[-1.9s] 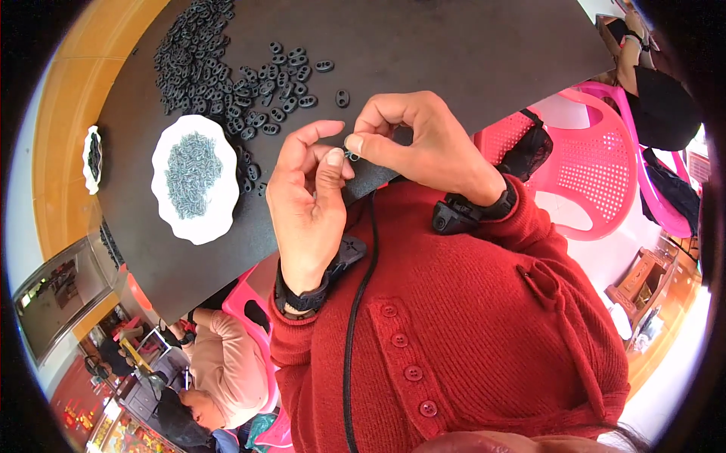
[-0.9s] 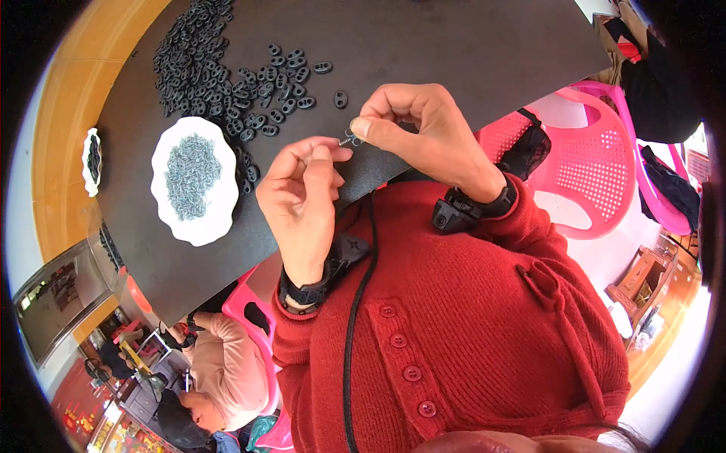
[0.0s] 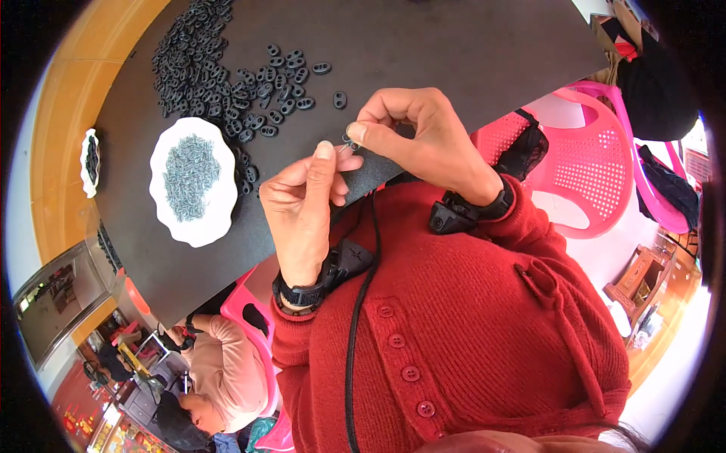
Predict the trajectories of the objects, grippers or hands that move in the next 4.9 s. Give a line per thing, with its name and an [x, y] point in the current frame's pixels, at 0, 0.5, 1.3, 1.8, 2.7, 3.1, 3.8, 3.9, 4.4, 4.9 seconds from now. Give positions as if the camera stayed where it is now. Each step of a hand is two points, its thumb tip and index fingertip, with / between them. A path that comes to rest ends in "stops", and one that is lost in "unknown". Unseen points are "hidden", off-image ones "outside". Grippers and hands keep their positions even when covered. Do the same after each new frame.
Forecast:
black plastic cord-lock plunger: [352, 143] [353, 144] [398, 115] [398, 114] [363, 125] [354, 129] [349, 142] [348, 146] [349, 150] [353, 168]
small metal spring: [341, 148] [346, 149] [388, 119] [388, 116] [351, 130] [344, 134] hidden hidden hidden hidden
black oval cord-lock housing: [305, 103] [305, 103] [303, 105] [316, 109] [331, 141] [323, 143] [337, 143] [336, 144] [337, 149] [340, 166]
left hand: [324, 160]/[343, 163] [310, 164]/[341, 164] [301, 128]/[290, 114] [302, 123]/[306, 120] [312, 161]/[320, 141] [308, 166]/[310, 146] [326, 167]/[325, 147] [328, 168]/[327, 147] [317, 170]/[329, 146] [315, 184]/[334, 170]
right hand: [353, 144]/[362, 148] [354, 144]/[364, 149] [401, 116]/[408, 128] [400, 115]/[407, 126] [364, 127]/[372, 133] [357, 132]/[365, 138] [351, 142]/[364, 146] [349, 145]/[360, 149] [352, 162]/[323, 131] [355, 188]/[321, 158]

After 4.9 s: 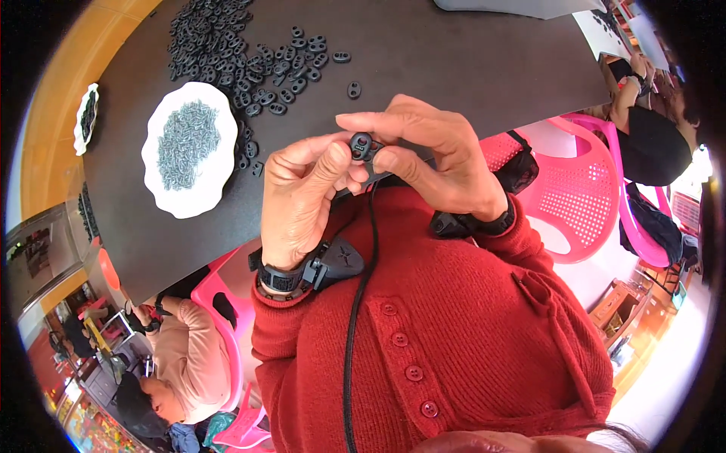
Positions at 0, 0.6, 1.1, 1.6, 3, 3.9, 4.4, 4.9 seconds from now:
black plastic cord-lock plunger: [373, 149] [364, 165] [360, 166] [367, 165] [366, 163] [371, 153] [371, 144] [358, 124]
black oval cord-lock housing: [361, 145] [352, 160] [349, 164] [355, 164] [357, 163] [362, 152] [365, 144] [348, 121]
left hand: [329, 161]/[349, 151] [329, 173]/[346, 167] [324, 173]/[342, 174] [331, 172]/[347, 171] [339, 166]/[353, 167] [342, 155]/[357, 162] [345, 149]/[359, 153] [320, 131]/[338, 137]
right hand: [373, 170]/[343, 132] [360, 187]/[333, 149] [355, 191]/[332, 154] [352, 197]/[338, 156] [363, 176]/[339, 157] [364, 165]/[348, 144] [361, 158]/[350, 135] [367, 161]/[358, 103]

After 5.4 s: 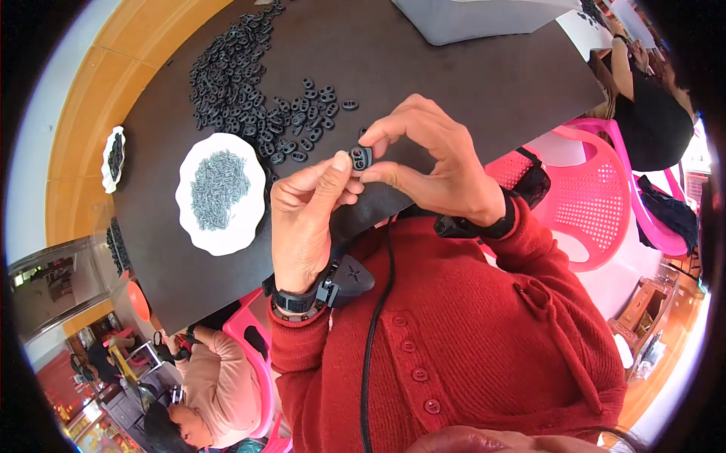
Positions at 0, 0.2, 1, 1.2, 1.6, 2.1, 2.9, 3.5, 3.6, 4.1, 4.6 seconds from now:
black plastic cord-lock plunger: [369, 157] [373, 156] [423, 97] hidden hidden hidden hidden hidden hidden hidden hidden
black oval cord-lock housing: [358, 159] [363, 157] [413, 96] hidden hidden hidden hidden hidden hidden hidden hidden
black plastic cord-lock plunger: hidden hidden hidden hidden hidden hidden [305, 168] [339, 201] [339, 199] [341, 195] [357, 183]
left hand: [334, 174]/[351, 172] [336, 172]/[354, 173] [319, 174]/[335, 167] [267, 198]/[282, 186] [259, 233]/[272, 225] [277, 240]/[293, 232] [290, 224]/[305, 216] [330, 220]/[333, 209] [328, 214]/[330, 201] [332, 205]/[331, 196] [287, 222]/[284, 214]
right hand: [368, 187]/[366, 153] [374, 181]/[371, 151] [422, 119]/[423, 89] outside [366, 41]/[365, 31] [294, 151]/[284, 148] [302, 176]/[305, 168] [338, 222]/[340, 205] [341, 222]/[337, 201] [351, 213]/[349, 198] [363, 199]/[370, 196]

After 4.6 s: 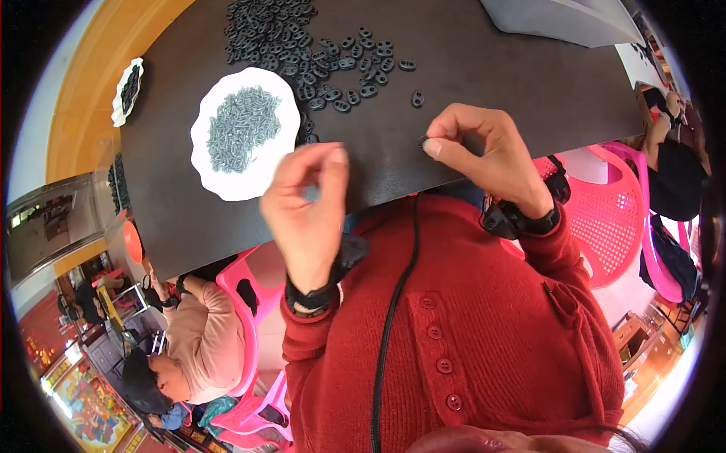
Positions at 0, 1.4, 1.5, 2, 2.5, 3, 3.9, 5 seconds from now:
black plastic cord-lock plunger: [423, 143] [413, 124] [396, 121] [400, 113] [427, 126] [427, 131] [424, 141] hidden
small metal spring: hidden hidden hidden hidden hidden hidden [415, 134] [376, 140]
left hand: [331, 170]/[328, 161] [253, 154]/[260, 151] [278, 146]/[289, 138] [373, 134]/[374, 122] [393, 130]/[393, 122] [406, 131]/[403, 124] [406, 151]/[402, 132] [364, 152]/[365, 152]
right hand: [427, 161]/[433, 160] [419, 140]/[421, 136] [403, 140]/[403, 133] [406, 130]/[410, 124] [435, 135]/[438, 131] [434, 143]/[432, 134] [433, 146]/[433, 140] [427, 134]/[429, 124]

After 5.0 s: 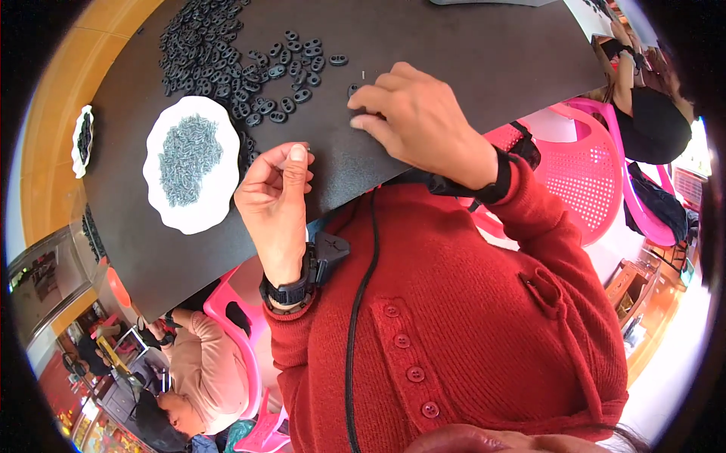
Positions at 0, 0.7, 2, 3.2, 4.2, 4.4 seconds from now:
black plastic cord-lock plunger: hidden hidden [357, 139] [357, 138] [379, 117] [390, 111]
small metal spring: [309, 147] [313, 149] hidden [349, 139] [369, 120] [379, 112]
left hand: [297, 162]/[300, 162] [301, 162]/[306, 162] [345, 151]/[343, 151] [331, 155]/[339, 151] [282, 179]/[281, 172] [247, 198]/[244, 193]
right hand: [363, 128]/[363, 117] [369, 134]/[367, 122] [367, 150]/[363, 145] [366, 148]/[362, 145] [386, 128]/[376, 126] [399, 119]/[389, 117]

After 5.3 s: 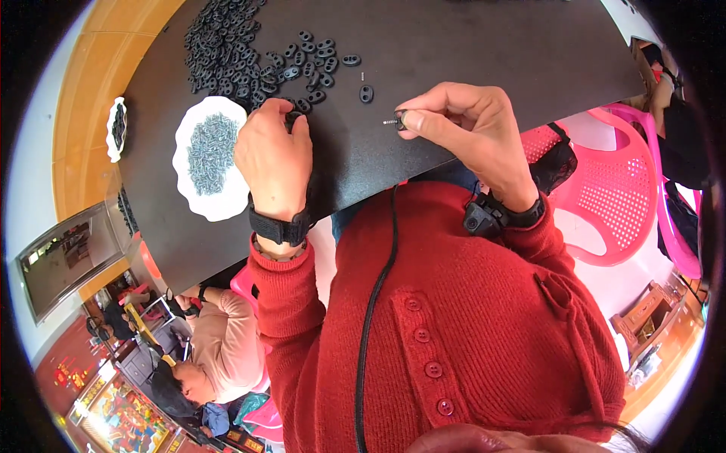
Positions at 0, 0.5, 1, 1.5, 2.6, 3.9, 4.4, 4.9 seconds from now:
black plastic cord-lock plunger: [400, 120] [393, 119] [373, 128] [364, 129] [347, 121] [353, 146] [355, 161] [358, 173]
small metal spring: [389, 122] [381, 122] [360, 132] [352, 132] [335, 123] hidden hidden hidden
black oval cord-lock housing: [292, 118] [324, 124] [321, 136] [303, 143] [328, 139] [334, 149] [334, 165] [332, 177]
left hand: [294, 133]/[283, 123] [319, 146]/[314, 124] [319, 164]/[304, 128] [276, 153]/[302, 138] [316, 155]/[330, 141] [321, 164]/[332, 153] [324, 174]/[336, 157] [324, 183]/[337, 173]
right hand: [407, 130]/[399, 127] [400, 130]/[391, 126] [379, 138]/[372, 132] [370, 139]/[364, 135] [351, 132]/[342, 131] [358, 160]/[349, 142] [358, 182]/[340, 146] [354, 206]/[337, 156]

